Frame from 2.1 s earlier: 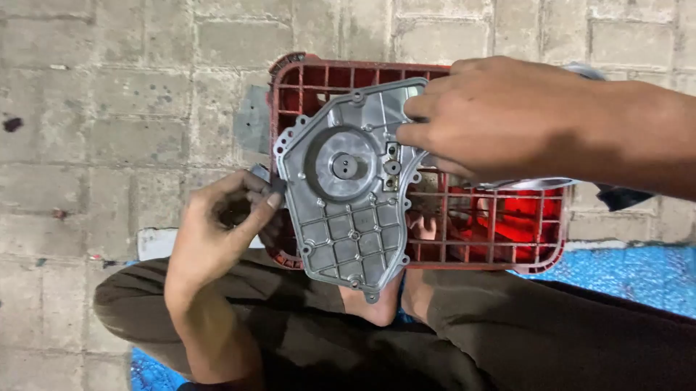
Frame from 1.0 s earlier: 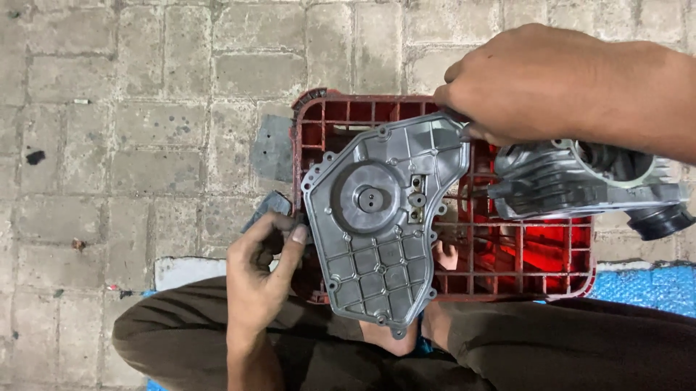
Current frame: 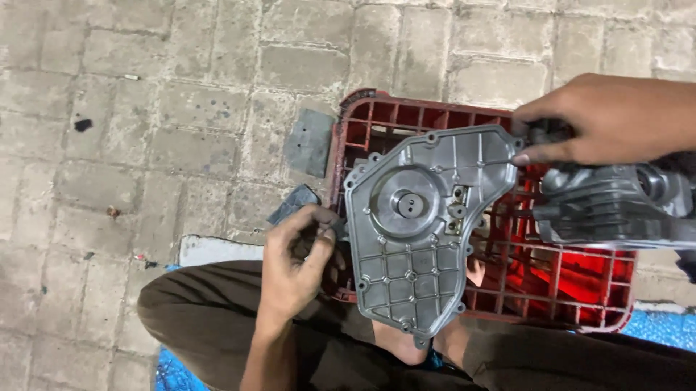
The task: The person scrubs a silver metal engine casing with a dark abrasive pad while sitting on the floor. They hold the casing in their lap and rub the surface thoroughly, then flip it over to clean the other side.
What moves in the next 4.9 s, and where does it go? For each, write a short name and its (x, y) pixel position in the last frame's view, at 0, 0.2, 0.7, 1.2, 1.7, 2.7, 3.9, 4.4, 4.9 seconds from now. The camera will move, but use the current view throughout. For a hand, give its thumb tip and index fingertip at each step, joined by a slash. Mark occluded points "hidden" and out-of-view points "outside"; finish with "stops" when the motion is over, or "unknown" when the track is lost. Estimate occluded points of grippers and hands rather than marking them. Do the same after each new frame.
small dark abrasive pad: (336, 228) (339, 224) (343, 229) (343, 231) (340, 227) (331, 215) (336, 228) (345, 228) (346, 226)
left hand: (328, 240)/(340, 232) (339, 234)/(338, 234) (339, 238)/(340, 238) (338, 242)/(337, 240) (337, 241)/(338, 237) (325, 230)/(322, 226) (335, 232)/(340, 237) (344, 240)/(342, 234) (340, 241)/(344, 233)

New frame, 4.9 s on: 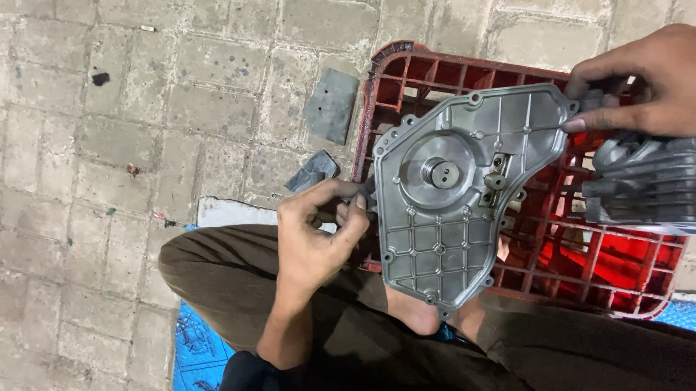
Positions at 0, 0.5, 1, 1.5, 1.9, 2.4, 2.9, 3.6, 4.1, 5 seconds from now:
small dark abrasive pad: (367, 193) (370, 190) (366, 191) (351, 180) (389, 221) (456, 117) (394, 132) (406, 117) (360, 166) (466, 89)
left hand: (360, 209)/(364, 201) (370, 204)/(369, 193) (360, 209)/(364, 195) (345, 192)/(348, 180) (401, 241)/(383, 225) (418, 234)/(337, 158) (410, 229)/(362, 171) (423, 233)/(367, 172) (419, 237)/(352, 186) (426, 236)/(359, 178)
right hand: (584, 131)/(585, 111) (583, 132)/(580, 109) (588, 128)/(582, 107) (597, 105)/(602, 60) (496, 276)/(491, 199) (473, 129)/(478, 104) (407, 166)/(390, 139) (417, 141)/(407, 125) (391, 187)/(364, 184) (461, 108)/(464, 92)

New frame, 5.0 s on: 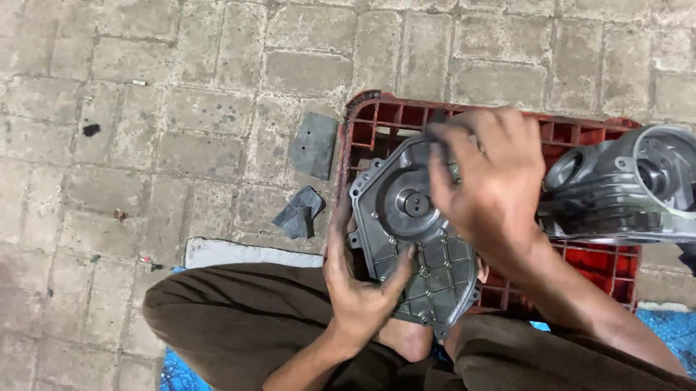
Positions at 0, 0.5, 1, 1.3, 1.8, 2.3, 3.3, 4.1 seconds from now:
small dark abrasive pad: (436, 124) (373, 175) (373, 167) (357, 175) (353, 254) (364, 240) (359, 242) (369, 237)
left hand: (407, 254)/(345, 201) (411, 259)/(353, 198) (378, 275)/(347, 199) (350, 260)/(356, 191) (303, 247)/(353, 185) (305, 236)/(350, 186) (287, 235)/(352, 180) (309, 220)/(353, 178)
right hand: (433, 139)/(435, 126) (393, 192)/(372, 184) (390, 167)/(374, 161) (379, 180)/(362, 174) (364, 280)/(361, 272) (387, 246)/(374, 241) (385, 264)/(368, 247) (397, 247)/(375, 239)

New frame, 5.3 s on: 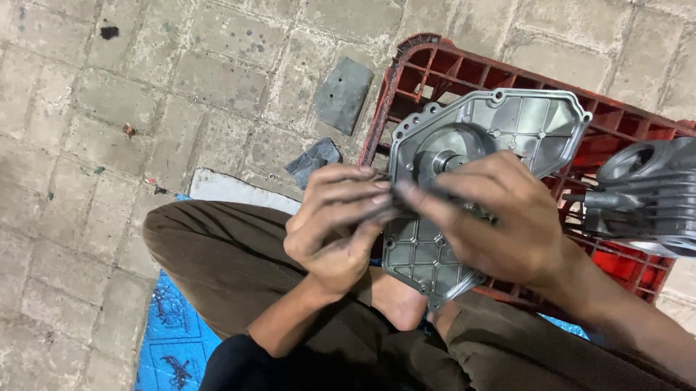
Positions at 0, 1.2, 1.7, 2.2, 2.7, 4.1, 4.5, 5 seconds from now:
silver metal engine casing: (462, 190) (462, 190) (462, 190) (462, 190) (462, 190) (463, 189) (458, 168) (454, 174)
small dark abrasive pad: (396, 195) (419, 200) (429, 200) (421, 200) (421, 194) (428, 188) (432, 158) (403, 154)
left hand: (391, 216)/(380, 207) (402, 205)/(393, 186) (425, 229)/(399, 173) (417, 227)/(404, 209) (414, 213)/(383, 162) (383, 185)/(384, 172) (346, 153)/(356, 108) (384, 214)/(371, 144)
right hand: (426, 188)/(411, 192) (440, 210)/(443, 188) (447, 205)/(453, 174) (434, 258)/(429, 195) (441, 209)/(454, 158) (461, 196)/(431, 191) (458, 175)/(435, 164) (416, 177)/(398, 160)

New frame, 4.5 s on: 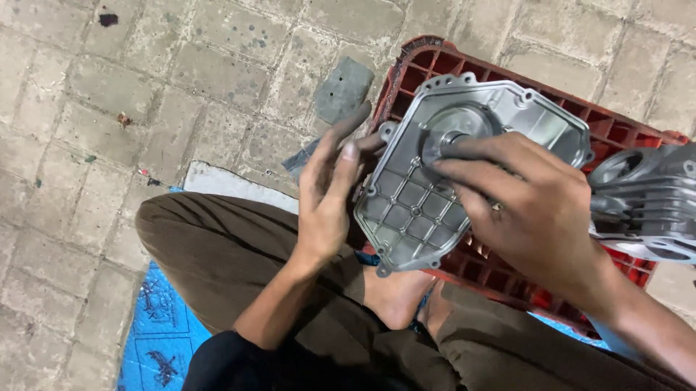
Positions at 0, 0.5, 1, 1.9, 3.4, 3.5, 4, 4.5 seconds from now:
small dark abrasive pad: (434, 161) (407, 156) (382, 169) (380, 185) (400, 158) (426, 110) (397, 159) (384, 172)
left hand: (353, 150)/(363, 110) (385, 212)/(376, 145) (389, 218)/(382, 144) (395, 218)/(380, 149) (395, 214)/(382, 151) (394, 215)/(383, 154) (394, 214)/(381, 153) (390, 221)/(378, 150)
right hand: (458, 178)/(437, 166) (418, 178)/(402, 160) (389, 199)/(379, 189) (391, 203)/(380, 195) (415, 137)/(401, 128) (426, 133)/(416, 109) (402, 151)/(395, 140) (391, 192)/(377, 175)

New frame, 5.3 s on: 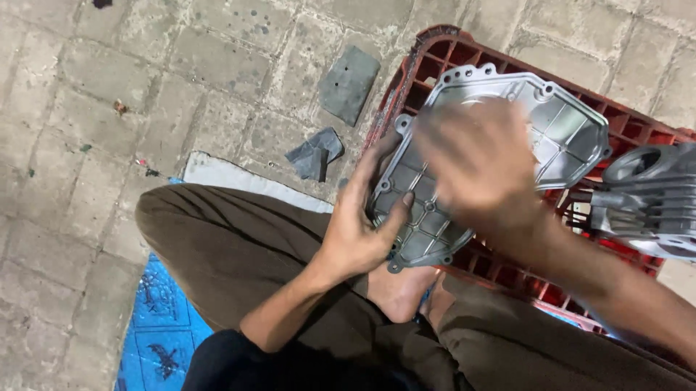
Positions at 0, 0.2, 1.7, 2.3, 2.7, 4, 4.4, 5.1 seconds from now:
small dark abrasive pad: (423, 116) (391, 170) (380, 198) (386, 186) (373, 211) (374, 206) (386, 186) (374, 213)
left hand: (403, 209)/(393, 141) (401, 212)/(391, 140) (341, 188)/(400, 141) (341, 184)/(401, 140) (336, 180)/(405, 135) (341, 185)/(399, 140) (343, 192)/(395, 145) (338, 185)/(398, 142)
right hand: (418, 155)/(408, 140) (414, 221)/(393, 191) (379, 223)/(375, 224) (392, 195)/(379, 197) (371, 225)/(362, 234) (376, 224)/(366, 226) (397, 207)/(376, 194) (381, 243)/(370, 234)

